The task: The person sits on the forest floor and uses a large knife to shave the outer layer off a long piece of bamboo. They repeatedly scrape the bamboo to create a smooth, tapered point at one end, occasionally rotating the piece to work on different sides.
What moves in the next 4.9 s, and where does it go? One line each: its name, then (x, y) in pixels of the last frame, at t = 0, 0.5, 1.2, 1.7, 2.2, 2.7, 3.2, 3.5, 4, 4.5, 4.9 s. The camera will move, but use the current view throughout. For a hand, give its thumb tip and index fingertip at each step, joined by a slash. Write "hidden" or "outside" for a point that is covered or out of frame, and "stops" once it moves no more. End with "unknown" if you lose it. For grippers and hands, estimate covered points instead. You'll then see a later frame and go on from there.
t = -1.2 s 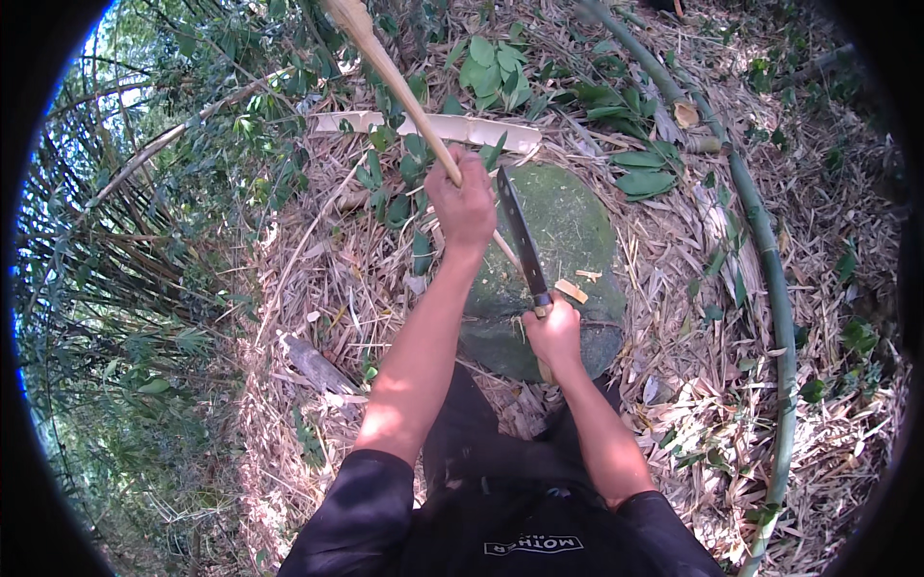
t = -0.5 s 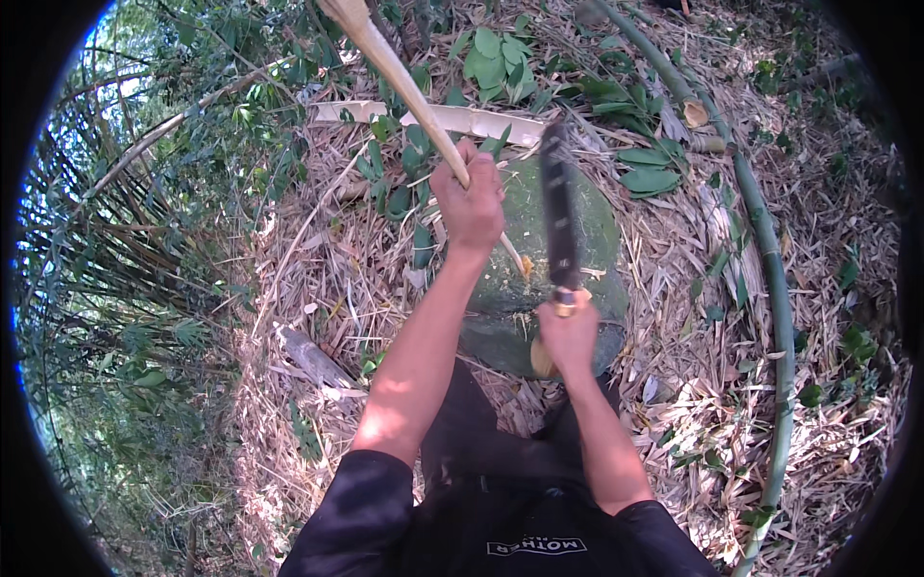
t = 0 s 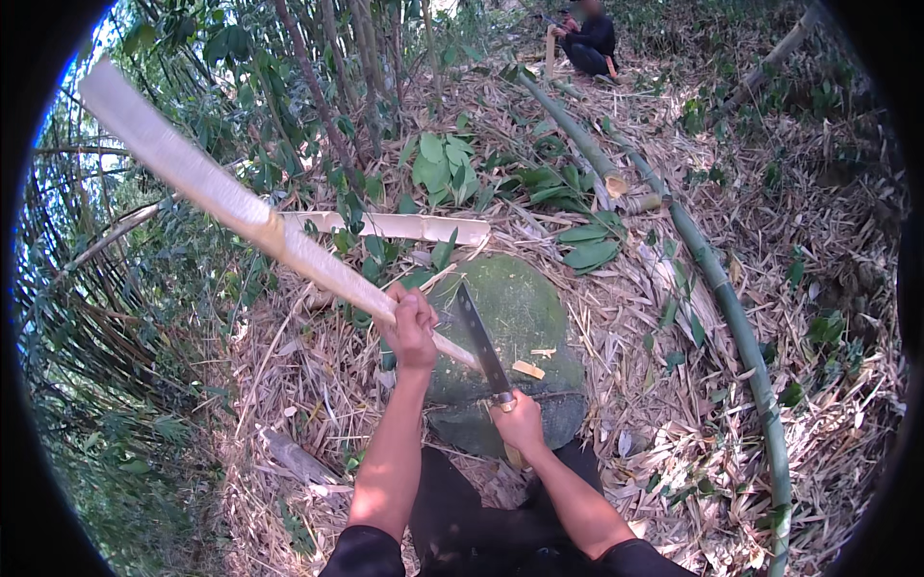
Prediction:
long split bamboo strip: (344, 283) (341, 278) (356, 275) (336, 321) (355, 276) (362, 284) (363, 280) (349, 290) (368, 264) (352, 280) (355, 275)
large knife with dark perforated blade: (485, 353) (487, 357) (496, 346) (492, 350) (501, 331) (503, 346) (498, 361) (493, 369) (504, 368) (498, 371) (508, 372)
left hand: (406, 293)/(407, 311) (413, 300)/(412, 317) (423, 295)/(416, 314) (418, 315)/(414, 330) (426, 294)/(423, 309) (437, 300)/(429, 316) (436, 300)/(427, 315) (425, 303)/(418, 319) (430, 288)/(427, 306) (409, 285)/(410, 308) (404, 277)/(408, 296)
right hand: (497, 410)/(503, 403) (497, 407)/(505, 400) (499, 409)/(506, 403) (503, 407)/(513, 401) (504, 401)/(512, 394) (508, 412)/(516, 405) (505, 418)/(515, 406) (506, 424)/(516, 411) (510, 424)/(521, 413) stops

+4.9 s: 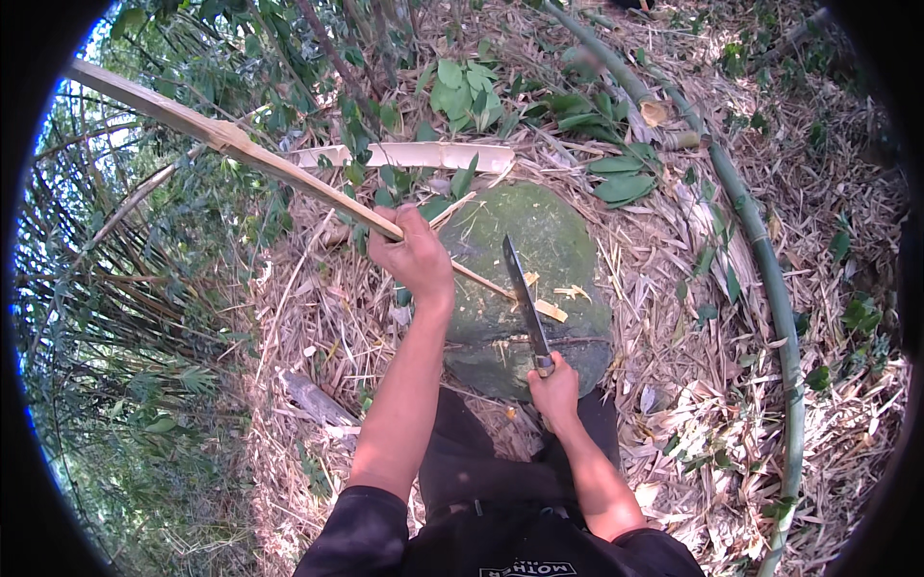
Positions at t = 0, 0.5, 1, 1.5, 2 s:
long split bamboo strip: (346, 205) (348, 203) (318, 216) (358, 331) (337, 345)
large knife with dark perforated blade: (528, 310) (527, 311) (539, 323) (552, 326) (559, 342)
left hand: (403, 204)/(408, 225) (414, 200)/(422, 223) (353, 194)/(366, 210) (313, 305)/(330, 313) (310, 324)/(326, 329)
right hand: (532, 373)/(545, 364) (528, 370)/(538, 363) (537, 383)/(539, 382) (528, 391)/(538, 388) (552, 400)/(566, 397)

